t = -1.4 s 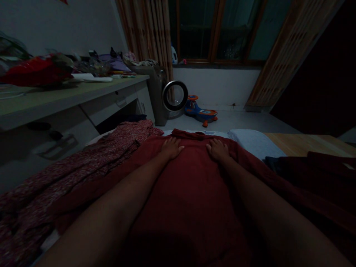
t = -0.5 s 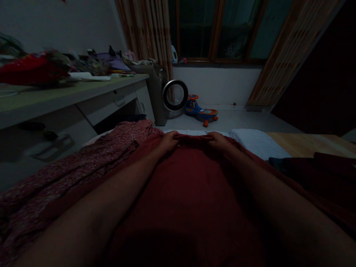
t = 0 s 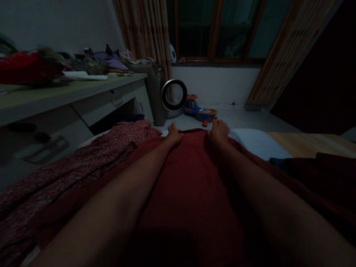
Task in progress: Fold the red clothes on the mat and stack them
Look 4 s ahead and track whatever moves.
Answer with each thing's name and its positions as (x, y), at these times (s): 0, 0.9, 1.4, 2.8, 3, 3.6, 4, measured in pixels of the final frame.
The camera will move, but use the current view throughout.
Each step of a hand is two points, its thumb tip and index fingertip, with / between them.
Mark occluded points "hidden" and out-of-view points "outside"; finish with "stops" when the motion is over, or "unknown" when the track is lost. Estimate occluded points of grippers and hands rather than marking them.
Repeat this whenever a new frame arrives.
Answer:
right hand: (207, 130)/(211, 123) (219, 136)/(218, 134) (198, 140)/(198, 136) (222, 139)/(223, 137) (224, 136)/(224, 135) (207, 150)/(210, 144) (195, 164)/(196, 152)

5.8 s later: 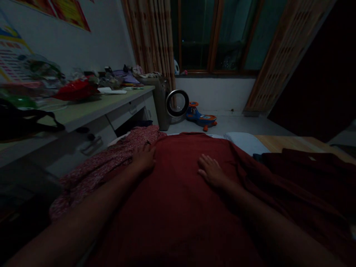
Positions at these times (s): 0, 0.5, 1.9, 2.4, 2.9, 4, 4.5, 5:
red long-sleeved shirt: (190, 185) (185, 191) hidden (188, 188) (190, 184) stops
left hand: (156, 160)/(156, 148) (133, 155)/(135, 153) unknown
right hand: (200, 171)/(200, 159) (201, 179)/(202, 168) (197, 184)/(198, 173) stops

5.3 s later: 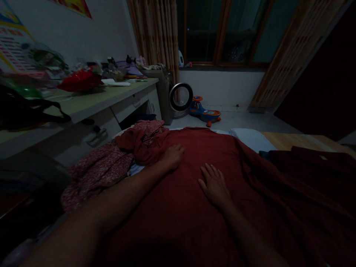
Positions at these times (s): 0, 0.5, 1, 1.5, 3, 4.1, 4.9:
red long-sleeved shirt: (194, 178) (194, 178) (195, 176) (195, 176) (192, 199) (197, 205) (201, 210)
left hand: (180, 152)/(182, 147) (175, 148)/(175, 144) (180, 141)/(176, 136) (189, 175)/(190, 164) (112, 231)/(115, 203) outside outside
right hand: (199, 179)/(201, 168) (200, 180)/(201, 168) (199, 180)/(201, 168) (201, 177)/(204, 167) outside outside outside

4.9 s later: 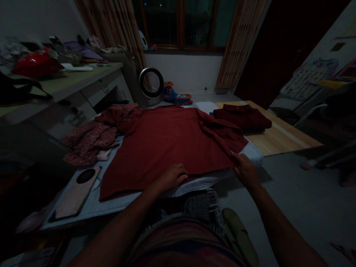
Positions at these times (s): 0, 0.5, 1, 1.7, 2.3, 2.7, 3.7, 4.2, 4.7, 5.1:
left hand: (188, 176)/(188, 179) (187, 164)/(187, 167) (185, 163)/(185, 151) (182, 143)/(182, 137) (180, 143)/(178, 136) (180, 144)/(177, 136) (171, 141)/(169, 135) (133, 144)/(130, 140) (129, 128)/(127, 126) (128, 132)/(126, 129)
right hand: (235, 165)/(229, 155) (224, 152)/(225, 151) (224, 142)/(226, 141) (207, 129)/(206, 130) (214, 115)/(215, 115) (208, 119)/(210, 119) (178, 139)/(180, 132) (175, 141)/(177, 135) (171, 136)/(172, 131) (167, 137)/(168, 132)

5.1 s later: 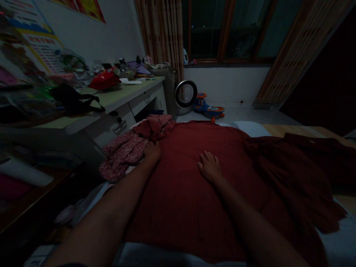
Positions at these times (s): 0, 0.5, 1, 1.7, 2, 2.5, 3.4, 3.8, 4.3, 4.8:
left hand: (158, 148)/(157, 144) (179, 162)/(177, 153) (195, 184)/(196, 172) (176, 192)/(177, 177) (200, 213)/(200, 193) (187, 208)/(185, 188) (157, 204)/(157, 203) (160, 193)/(160, 194) stops
right hand: (199, 162)/(200, 155) (206, 164)/(207, 156) (199, 181)/(200, 168) (222, 189)/(225, 177) (205, 207)/(206, 189) (239, 205)/(241, 189) (207, 207)/(207, 190) stops

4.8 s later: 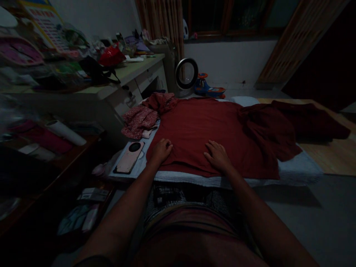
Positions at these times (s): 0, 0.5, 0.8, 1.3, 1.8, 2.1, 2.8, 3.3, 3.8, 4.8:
left hand: (171, 145)/(171, 147) (171, 145)/(171, 147) (171, 145)/(171, 146) (182, 163)/(182, 160) (175, 146)/(176, 147) (178, 159)/(179, 145) (180, 128)/(180, 129) (181, 126)/(182, 126) (182, 140)/(181, 132) (185, 128)/(185, 126)
right hand: (205, 153)/(205, 144) (205, 153)/(206, 144) (205, 153)/(205, 145) (205, 153)/(205, 144) (205, 152)/(205, 145) (205, 152)/(205, 145) (206, 152)/(205, 145) (206, 153)/(205, 145) (204, 143)/(203, 138) (197, 124)/(195, 121)

